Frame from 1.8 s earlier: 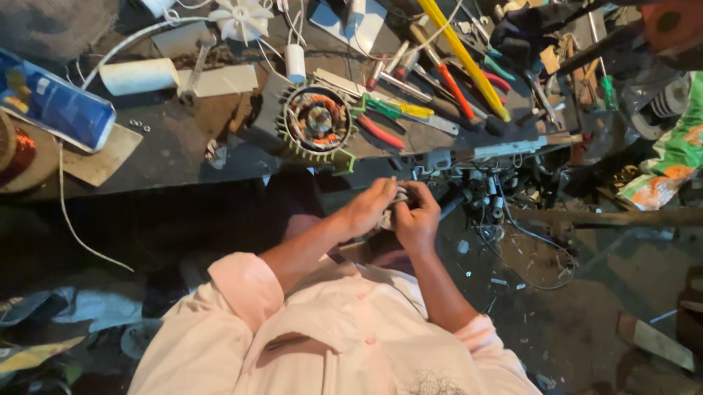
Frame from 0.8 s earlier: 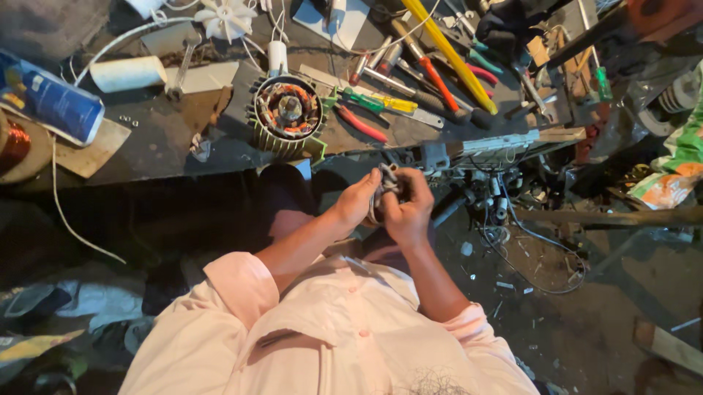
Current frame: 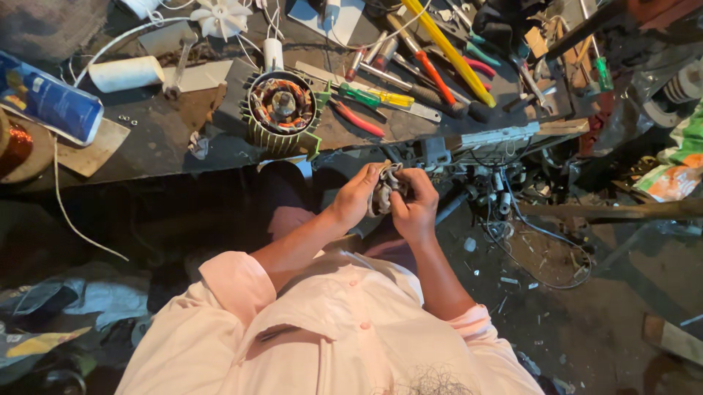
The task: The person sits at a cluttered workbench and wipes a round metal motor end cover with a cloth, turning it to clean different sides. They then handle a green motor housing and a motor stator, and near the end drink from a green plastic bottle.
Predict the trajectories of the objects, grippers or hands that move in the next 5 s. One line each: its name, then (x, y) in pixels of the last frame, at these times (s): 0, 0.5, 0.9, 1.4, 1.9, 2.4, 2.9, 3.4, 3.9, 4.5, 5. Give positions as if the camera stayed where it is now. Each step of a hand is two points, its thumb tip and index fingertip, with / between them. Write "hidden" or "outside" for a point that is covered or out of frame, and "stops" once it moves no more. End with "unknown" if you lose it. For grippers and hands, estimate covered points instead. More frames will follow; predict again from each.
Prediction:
round metal motor end cover: (380, 190) (375, 187) (374, 177) (369, 182) (370, 178) (370, 180) (367, 178) (368, 175) (361, 179) (357, 176) (369, 173)
dirty beige cloth: (389, 187) (383, 181) (379, 178) (421, 165) (405, 153) (390, 160) (388, 162) (410, 157) (422, 157) (369, 172) (380, 171)
left hand: (378, 158)/(400, 161) (372, 161)/(390, 159) (365, 152)/(386, 153) (358, 155)/(381, 157) (364, 163)/(380, 154) (364, 167)/(378, 154) (360, 163)/(378, 153) (354, 157)/(378, 156) (333, 155)/(373, 165) (352, 146)/(374, 155) (366, 149)/(384, 150)
right hand: (394, 187)/(397, 172) (383, 185)/(387, 173) (373, 193)/(375, 183) (424, 169)/(429, 162) (413, 151)/(427, 138) (386, 168)/(399, 154) (395, 176)/(408, 151) (423, 151)/(421, 148) (429, 148)/(435, 147) (371, 177)/(371, 159) (379, 174)/(380, 154)

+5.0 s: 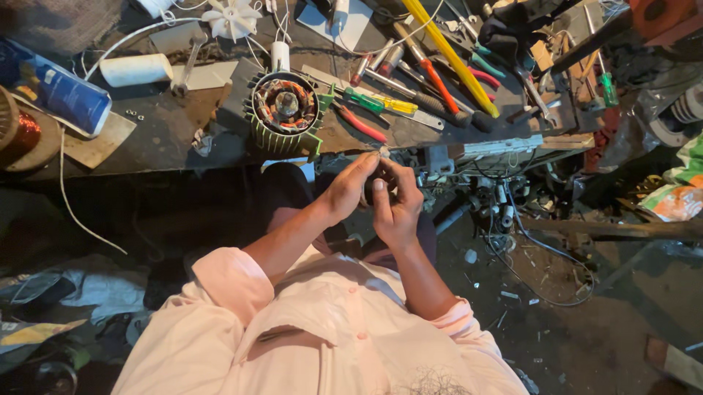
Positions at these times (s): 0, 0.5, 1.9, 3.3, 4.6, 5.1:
round metal motor end cover: (372, 179) (369, 177) (364, 173) (362, 157) (373, 161) (369, 165)
dirty beige cloth: (383, 178) (379, 177) (397, 173) (374, 159) (395, 152) (381, 151)
left hand: (370, 155)/(389, 157) (363, 151)/(382, 161) (349, 150)/(377, 157) (348, 131)/(376, 134) (361, 139)/(382, 135) (360, 146)/(379, 147)
right hand: (382, 180)/(384, 161) (384, 188)/(385, 171) (414, 164)/(422, 154) (371, 191)/(375, 180) (391, 158)/(391, 153) (373, 169)/(377, 148)

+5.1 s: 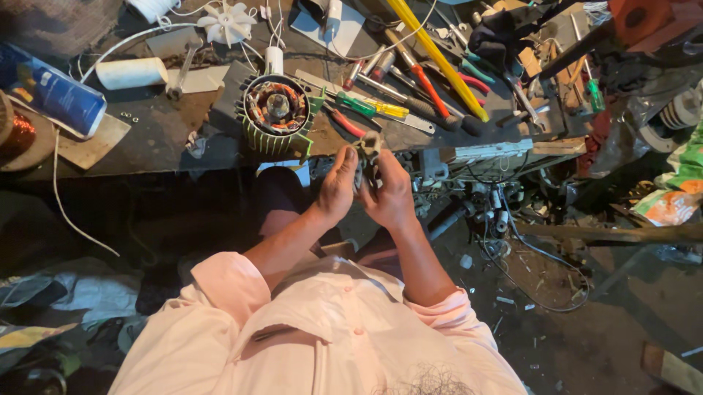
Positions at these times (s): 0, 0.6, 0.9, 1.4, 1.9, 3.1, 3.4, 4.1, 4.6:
round metal motor end cover: (360, 169) (370, 168) (370, 170) (367, 173) (373, 172) (383, 170) (387, 175) (393, 180) (365, 168)
dirty beige cloth: (371, 155) (387, 154) (380, 155) (383, 156) (385, 151) (402, 149) (409, 155) (409, 150) (410, 161)
left hand: (351, 150)/(370, 151) (375, 174)/(370, 145) (360, 152)/(378, 148) (360, 151)/(378, 150) (373, 160)/(381, 164) (367, 156)/(377, 150) (368, 156)/(380, 153) (375, 158)/(387, 157) (347, 150)/(360, 151)
right hand: (364, 172)/(367, 152) (377, 165)/(385, 144) (369, 175)/(377, 163) (370, 179)/(379, 159) (380, 165)/(391, 157) (398, 177)/(399, 154) (432, 160)/(407, 152) (422, 160)/(417, 146) (421, 172)/(425, 153)

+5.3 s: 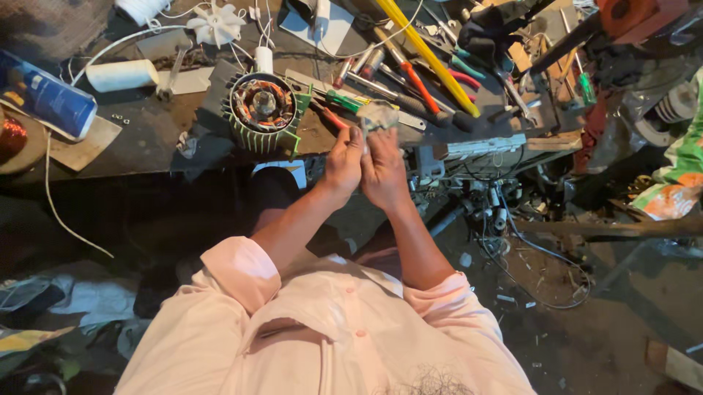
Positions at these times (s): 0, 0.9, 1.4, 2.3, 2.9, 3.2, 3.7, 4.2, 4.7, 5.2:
dirty beige cloth: (377, 118) (356, 132) (362, 139) (361, 135) (359, 141) (365, 138) (364, 134) (368, 143) stops
left hand: (358, 121)/(371, 129) (327, 121)/(342, 109) (327, 121)/(344, 117) (325, 107)/(343, 119) (322, 119)/(342, 115) (328, 117)/(349, 118) (328, 117)/(354, 126) (326, 115)/(352, 120) (324, 117)/(349, 121) (323, 116)/(346, 120)
right hand: (363, 149)/(363, 149) (354, 176)/(352, 168) (355, 180)/(354, 176) (353, 189)/(351, 175) (353, 184)/(352, 175) (351, 179)/(352, 170) (358, 169)/(359, 162) (360, 183)/(359, 177) stops

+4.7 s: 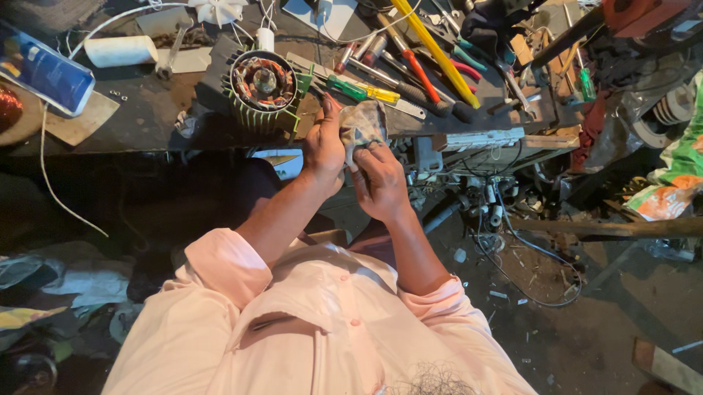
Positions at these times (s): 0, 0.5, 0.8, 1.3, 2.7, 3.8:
dirty beige cloth: (364, 128) (361, 125) (364, 127) (361, 126) (357, 126) (397, 158)
left hand: (323, 101)/(348, 107) (322, 99)/(345, 105) (325, 102)/(351, 111) (323, 105)/(343, 109) (318, 110)/(346, 114) (295, 108)/(331, 112)
right hand: (353, 164)/(353, 159) (353, 164)/(353, 156) (355, 163)/(354, 153) (343, 166)/(344, 157) (338, 171)/(340, 141) (408, 150)/(414, 137)

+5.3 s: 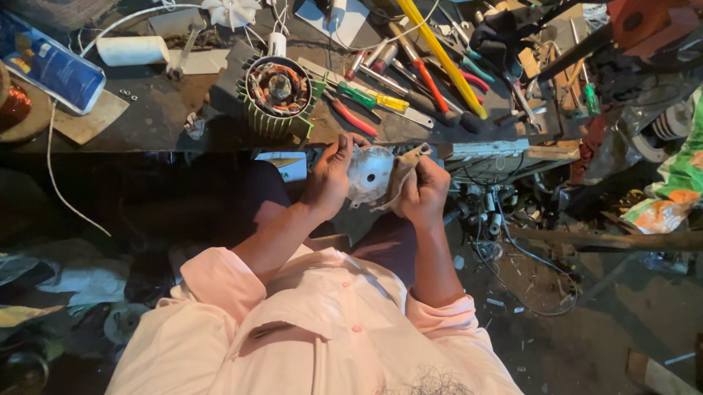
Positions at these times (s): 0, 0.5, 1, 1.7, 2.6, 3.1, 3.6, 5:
round metal motor end cover: (370, 174) (367, 173) (370, 179) (363, 179) (356, 180) (302, 200) (279, 186) (245, 199)
dirty beige cloth: (404, 176) (403, 186) (402, 185) (396, 193) (388, 194) (426, 147) (372, 99) hidden
left hand: (342, 134)/(368, 145) (335, 133)/(363, 145) (339, 141)/(364, 153) (330, 137)/(357, 147) (322, 142)/(349, 151) (264, 167)/(292, 171) (234, 160)/(275, 156) (186, 163)/(224, 172)
right hand: (409, 166)/(403, 169) (410, 172)/(404, 169) (412, 167)/(405, 185) (407, 170)/(401, 175) (397, 171)/(393, 182) (440, 115)/(438, 121) (368, 120)/(364, 107) (298, 178)/(304, 177)

